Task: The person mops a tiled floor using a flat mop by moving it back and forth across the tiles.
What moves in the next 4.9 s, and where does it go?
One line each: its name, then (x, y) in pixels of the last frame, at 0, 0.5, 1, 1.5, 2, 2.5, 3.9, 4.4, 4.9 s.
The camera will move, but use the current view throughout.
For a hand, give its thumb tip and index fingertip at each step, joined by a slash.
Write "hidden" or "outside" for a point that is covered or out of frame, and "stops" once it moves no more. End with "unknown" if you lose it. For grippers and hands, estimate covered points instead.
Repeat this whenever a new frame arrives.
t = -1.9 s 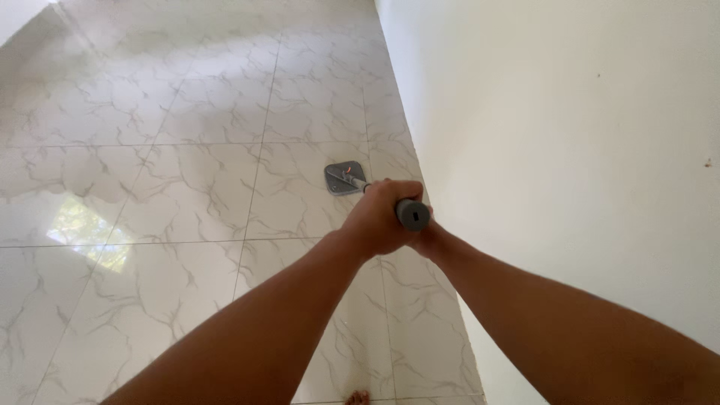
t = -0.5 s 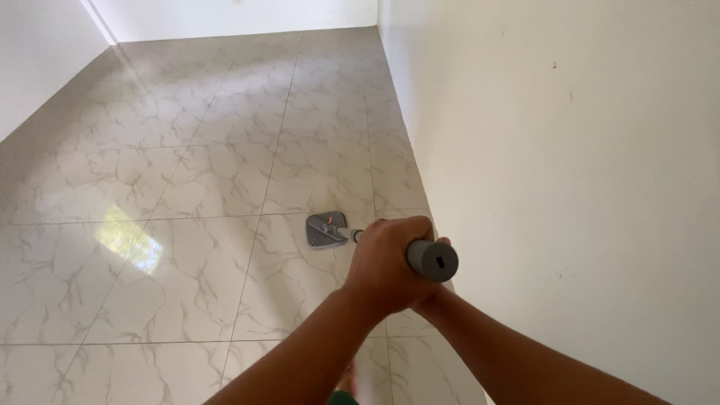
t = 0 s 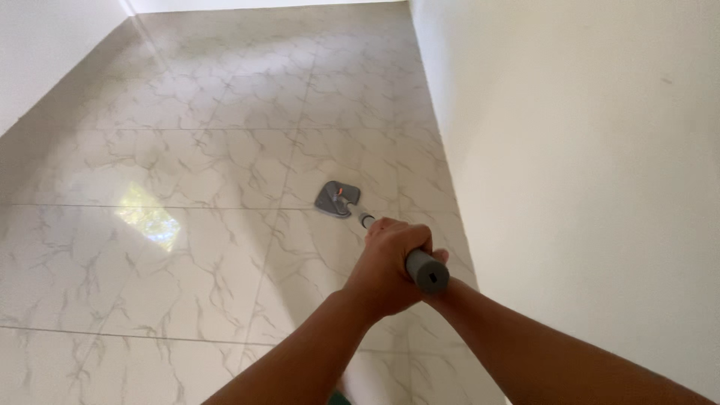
gray flat mop: (364, 218) (327, 193) (328, 187) (340, 217) (356, 257) (354, 247) (321, 191) (328, 240) (309, 312)
left hand: (444, 259)/(419, 263) (389, 241)/(370, 236) (370, 248)/(371, 235) (410, 262)/(390, 260) (451, 302)/(433, 304) (435, 312)/(415, 309) (360, 238)/(360, 227) (404, 289)/(391, 280) (434, 307)/(418, 309)

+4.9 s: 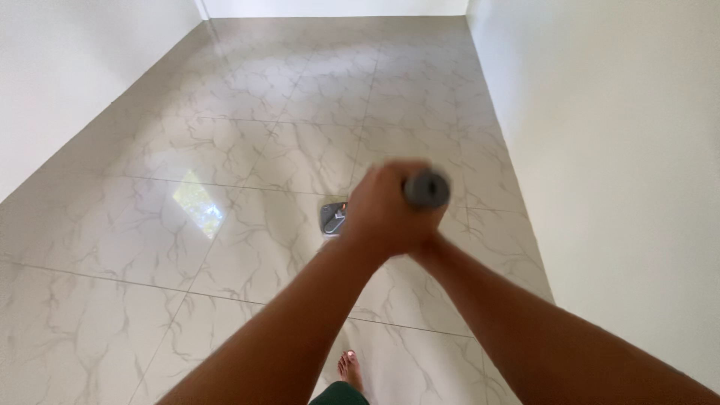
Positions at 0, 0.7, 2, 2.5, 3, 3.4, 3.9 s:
gray flat mop: (342, 215) (337, 158) (330, 157) (312, 193) (324, 190) (317, 160) (308, 139)
left hand: (444, 194)/(431, 196) (386, 191)/(372, 189) (380, 192)/(364, 189) (404, 183)/(397, 187) (384, 217)/(362, 222) (363, 198)/(357, 195) (341, 173)/(338, 168)
right hand: (382, 201)/(373, 194) (346, 186)/(350, 193) (383, 194)/(348, 178) (352, 194)/(344, 189) (339, 214)/(333, 209) (331, 186)/(327, 183) (320, 162)/(318, 162)

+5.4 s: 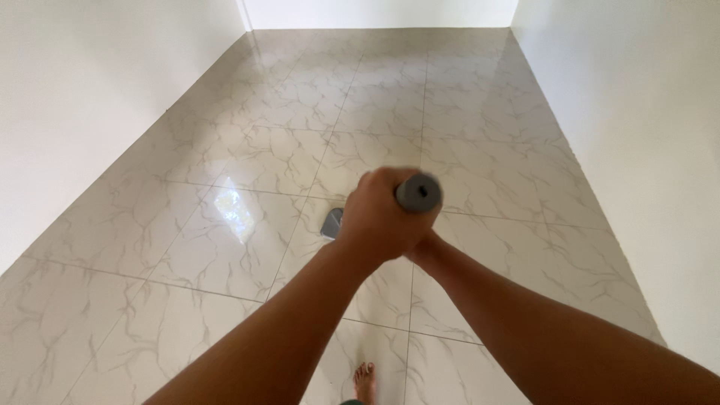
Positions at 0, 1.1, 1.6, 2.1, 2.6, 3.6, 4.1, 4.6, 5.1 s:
gray flat mop: (338, 220) (359, 168) (344, 147) (356, 155) (347, 190) (318, 168) (328, 159) (323, 158) (334, 159)
left hand: (436, 197)/(419, 208) (422, 188)/(400, 189) (395, 159)/(402, 145) (372, 170)/(372, 156) (369, 199)/(368, 179) (349, 204)/(351, 187) (350, 191)/(359, 170) (333, 167)/(344, 164) (348, 174)/(341, 169)
right hand: (368, 221)/(366, 211) (363, 190)/(358, 186) (399, 165)/(388, 149) (335, 148)/(344, 139) (316, 184)/(324, 175) (310, 189)/(322, 192) (318, 180)/(332, 176) (316, 176)/(326, 175) (288, 144)/(310, 165)

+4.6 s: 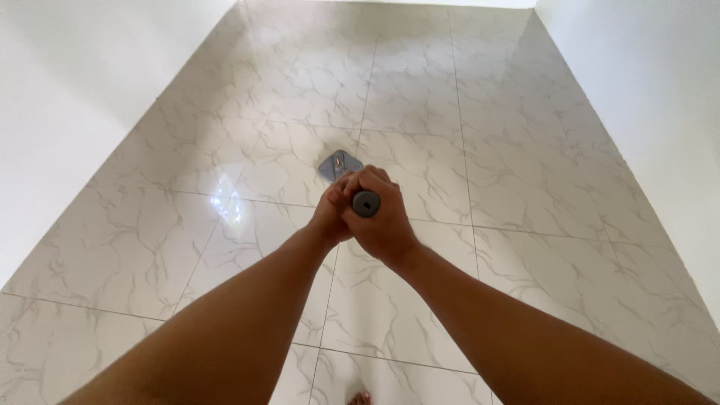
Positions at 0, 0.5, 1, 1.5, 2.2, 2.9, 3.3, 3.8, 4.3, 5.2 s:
gray flat mop: (344, 173) (368, 189) (338, 229) (290, 221) (298, 173) (297, 184) (278, 238) (299, 230) (289, 227) (278, 171)
left hand: (352, 179)/(364, 176) (379, 199)/(369, 192) (352, 232)/(341, 234) (322, 233)/(325, 221) (304, 195)/(300, 175) (316, 254)/(291, 205) (320, 241)/(290, 203) (314, 223)/(314, 227) (304, 226)/(293, 193) (276, 255)/(266, 224)
right hand: (341, 202)/(353, 201) (318, 182)/(346, 207) (295, 231)/(327, 251) (286, 261)/(298, 256) (281, 208)/(288, 207) (293, 202)/(304, 205) (261, 224)/(283, 240) (233, 241)/(267, 257) (249, 225)/(264, 231) (275, 197)/(283, 195)

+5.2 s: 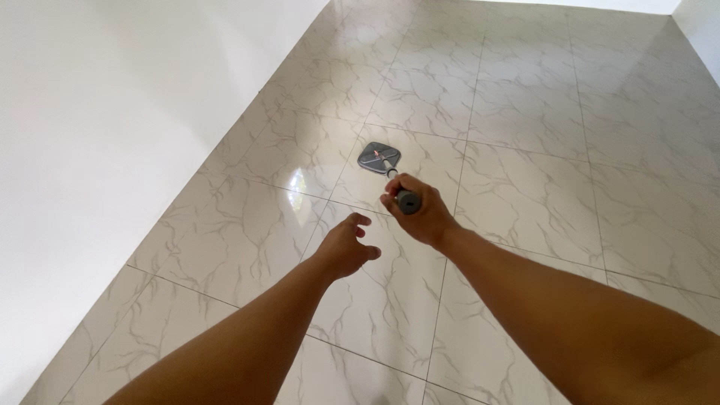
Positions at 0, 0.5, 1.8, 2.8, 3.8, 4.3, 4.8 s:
gray flat mop: (390, 172) (385, 185) (369, 223) (377, 162) (350, 247) (373, 242) (338, 213)
left hand: (378, 254)/(366, 223) (382, 251)/(363, 208) (375, 261)/(355, 210) (362, 268)/(344, 211) (347, 217)/(351, 217) (387, 239)/(379, 233) (367, 260)/(344, 211)
right hand: (384, 197)/(393, 196) (363, 214)/(375, 219) (367, 258)/(376, 258) (374, 178)/(385, 179) (317, 260)/(334, 259) (331, 236)/(354, 247) (337, 226)/(348, 232)

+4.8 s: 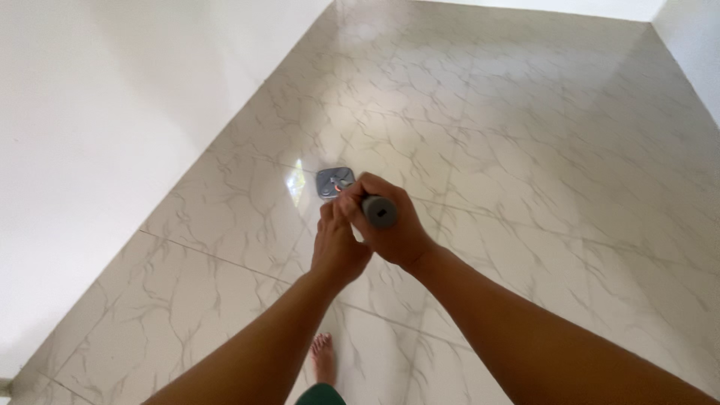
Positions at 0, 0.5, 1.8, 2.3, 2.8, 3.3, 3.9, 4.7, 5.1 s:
gray flat mop: (345, 189) (360, 187) (341, 230) (345, 213) (326, 198) (335, 186) (340, 170) (317, 220) (314, 207)
left hand: (370, 240)/(347, 192) (346, 245)/(326, 191) (348, 212)/(339, 200) (353, 208)/(340, 206) (354, 246)/(327, 190) (325, 257)/(306, 201) (326, 248)/(308, 201) (331, 238)/(318, 198) (328, 212)/(325, 198)
right hand: (344, 201)/(355, 207) (360, 229)/(368, 224) (298, 221)/(317, 228) (299, 202)/(322, 215) (326, 210)/(338, 217) (337, 210)/(346, 210) (336, 209)/(339, 198) (303, 237)/(304, 227) (265, 220)/(290, 228)

